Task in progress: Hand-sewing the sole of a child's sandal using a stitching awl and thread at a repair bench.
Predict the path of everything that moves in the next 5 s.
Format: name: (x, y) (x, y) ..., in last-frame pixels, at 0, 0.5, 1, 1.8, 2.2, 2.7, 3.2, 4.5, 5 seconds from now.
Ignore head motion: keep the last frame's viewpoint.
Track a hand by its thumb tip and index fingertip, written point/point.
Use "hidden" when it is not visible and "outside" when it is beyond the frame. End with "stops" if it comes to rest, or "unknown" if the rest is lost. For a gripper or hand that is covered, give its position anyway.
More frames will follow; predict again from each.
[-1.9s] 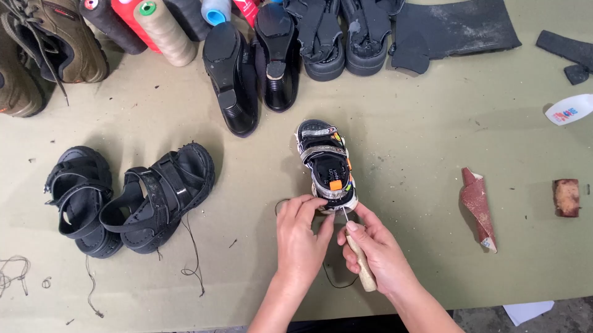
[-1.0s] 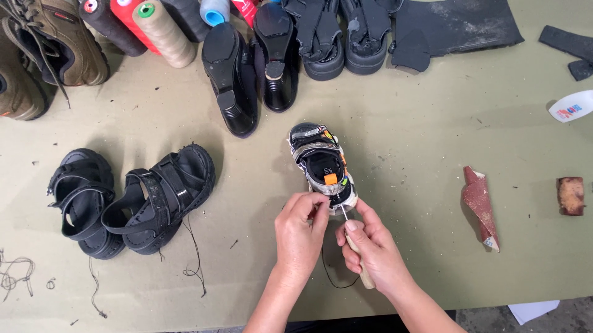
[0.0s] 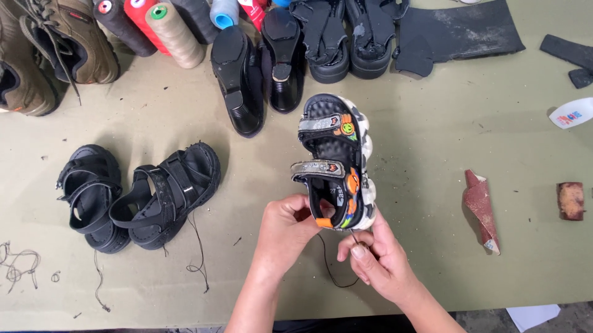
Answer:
child's sandal with orange decorations: (337, 163) (342, 169) (337, 177) (329, 182) (332, 181) (334, 180) (342, 175) (327, 177) (329, 183)
wooden-handled stitching awl: (363, 255) (378, 255) (382, 259) (382, 258) (384, 259) (379, 260) (378, 255) (363, 264) (367, 265)
black sewing thread: (330, 275) (331, 276) (333, 277) (336, 280) (343, 284) (353, 285) (356, 282) (345, 282) (343, 283)
left hand: (329, 219)/(328, 217) (333, 222)/(333, 224) (335, 228)/(338, 231) (338, 227)/(339, 234) (346, 226)/(345, 219) (345, 225)/(341, 216) (346, 226)/(345, 242) (336, 234)/(336, 214) (345, 230)/(339, 215)
right hand: (358, 248)/(363, 198) (363, 255)/(371, 198) (365, 262)/(372, 202) (366, 261)/(377, 202) (369, 264)/(381, 205) (365, 263)/(383, 208) (363, 254)/(385, 207) (352, 240)/(350, 206) (363, 240)/(353, 212)

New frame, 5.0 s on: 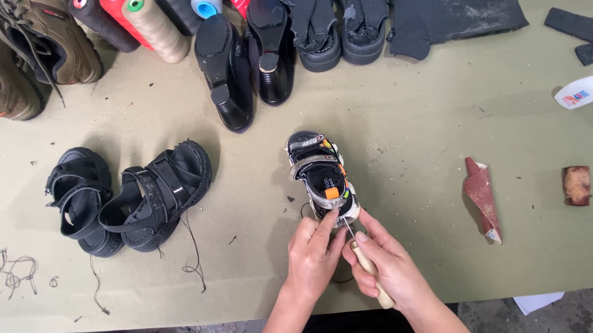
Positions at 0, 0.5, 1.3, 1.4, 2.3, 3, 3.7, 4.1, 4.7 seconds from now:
wooden-handled stitching awl: (364, 262) (369, 267) (362, 270) (363, 270) (366, 271) (369, 277) (378, 273) (383, 273) (388, 269)
left hand: (341, 226)/(334, 211) (333, 236)/(329, 224) (330, 235)/(326, 232) (342, 243)/(325, 222) (343, 232)/(333, 215) (340, 228)/(330, 212) (342, 226)/(335, 211) (344, 228)/(338, 211) (350, 230)/(341, 211)
right hand: (359, 236)/(349, 206) (363, 242)/(349, 209) (357, 246)/(349, 211) (358, 246)/(352, 211) (360, 250)/(352, 234) (363, 262)/(353, 223) (376, 261)/(359, 225) (380, 261)/(358, 224) (386, 261)/(361, 228)

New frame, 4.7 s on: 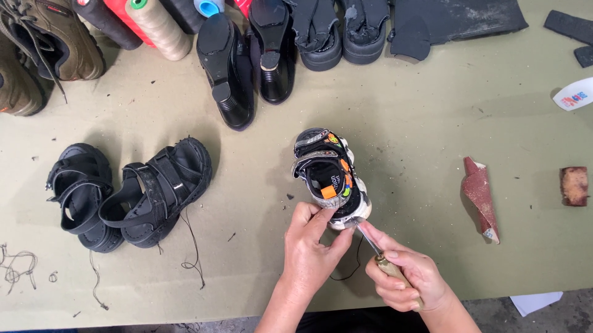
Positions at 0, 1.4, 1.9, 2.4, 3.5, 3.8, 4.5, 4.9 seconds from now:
child's sandal with orange decorations: (331, 178) (333, 190) (331, 190) (330, 190) (311, 192) (315, 185) stops
wooden-handled stitching awl: (386, 265) (379, 223) (378, 222) (374, 222) (343, 227) (352, 221) (355, 263) (358, 264)
black sewing thread: (349, 276) (349, 276) (345, 268) (340, 273) (326, 272) stops
left hand: (350, 226)/(341, 207) (350, 248)/(341, 225) (329, 233)/(331, 221) (317, 232)/(319, 220) (318, 253)/(302, 231) (310, 231)/(309, 211) (316, 223)/(313, 208) (319, 221)/(318, 208)
right hand: (384, 257)/(360, 224) (364, 221)/(369, 190) (363, 220)/(370, 189) (356, 221)/(365, 192) (324, 229)/(336, 193) (337, 222)/(343, 190) (356, 270)/(345, 236) (357, 267)/(343, 237)

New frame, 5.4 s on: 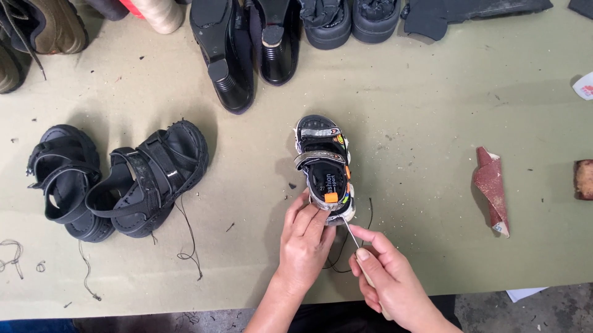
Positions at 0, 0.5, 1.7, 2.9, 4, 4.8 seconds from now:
child's sandal with orange decorations: (325, 169) (323, 167) (319, 164) (312, 164) (307, 163) (311, 156)
wooden-handled stitching awl: (365, 265) (361, 247) (363, 247) (348, 244) (325, 242) (334, 230)
black sewing thread: (338, 265) (338, 265) (338, 265) (338, 265) (309, 266) (311, 255)
left hand: (329, 214)/(329, 203) (329, 213)/(330, 205) (326, 210)/(328, 200) (317, 212)/(314, 200) (293, 213)/(295, 210) (300, 200)/(301, 196)
right hand: (359, 253)/(348, 228) (354, 251)/(349, 221) (353, 229)/(346, 222) (339, 241)/(329, 216) (320, 254)/(329, 214) (330, 241)/(333, 207)

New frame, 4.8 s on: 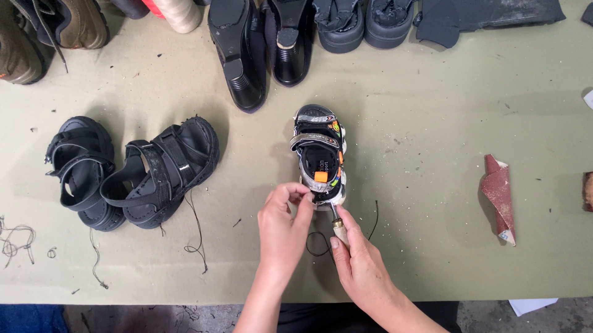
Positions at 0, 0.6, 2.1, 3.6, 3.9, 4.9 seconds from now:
black sewing thread: (317, 253) (323, 246) (323, 243) (324, 238) (324, 236) (318, 232)
left hand: (308, 199)/(309, 195) (318, 242)/(326, 224) (310, 197)/(313, 212) (312, 192)/(310, 207) (309, 192)/(311, 210) (314, 190)/(318, 190)

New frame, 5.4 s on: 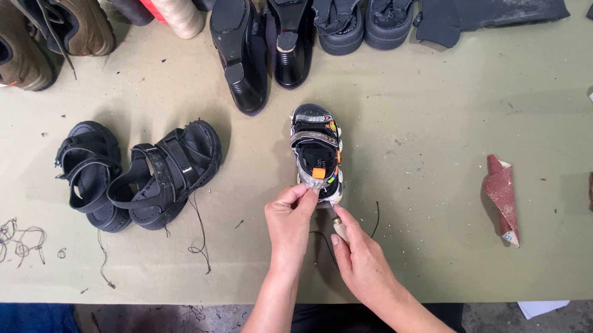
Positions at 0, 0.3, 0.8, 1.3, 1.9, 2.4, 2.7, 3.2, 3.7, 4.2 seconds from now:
child's sandal with orange decorations: (317, 155) (317, 156) (317, 154) (318, 154) (317, 150) (318, 149) (317, 149) (320, 154) (368, 147) (320, 157)
wooden-handled stitching awl: (340, 229) (340, 230) (344, 228) (349, 225) (350, 222) (351, 222) (350, 221) (352, 225) (364, 241) (336, 236)
black sewing thread: (321, 235) (322, 235) (327, 243) (331, 249) (340, 263) (340, 261) (335, 259) (331, 254) (353, 213) hidden
left hand: (315, 190)/(320, 191) (310, 190)/(316, 181) (314, 185)/(320, 183) (317, 183)/(322, 194) (341, 190)/(345, 187) (341, 220)/(344, 216) (331, 223)/(334, 222) (319, 231)/(319, 216) (357, 213)/(352, 194) (328, 206)/(322, 198)
right hand: (335, 238)/(336, 206) (336, 239)/(334, 206) (342, 238)/(338, 204) (352, 236)/(342, 203) (352, 231)/(340, 198) (346, 230)/(342, 197) (344, 229)/(342, 200) (346, 232)/(344, 203) (356, 251)/(369, 218) (335, 247)/(338, 216)

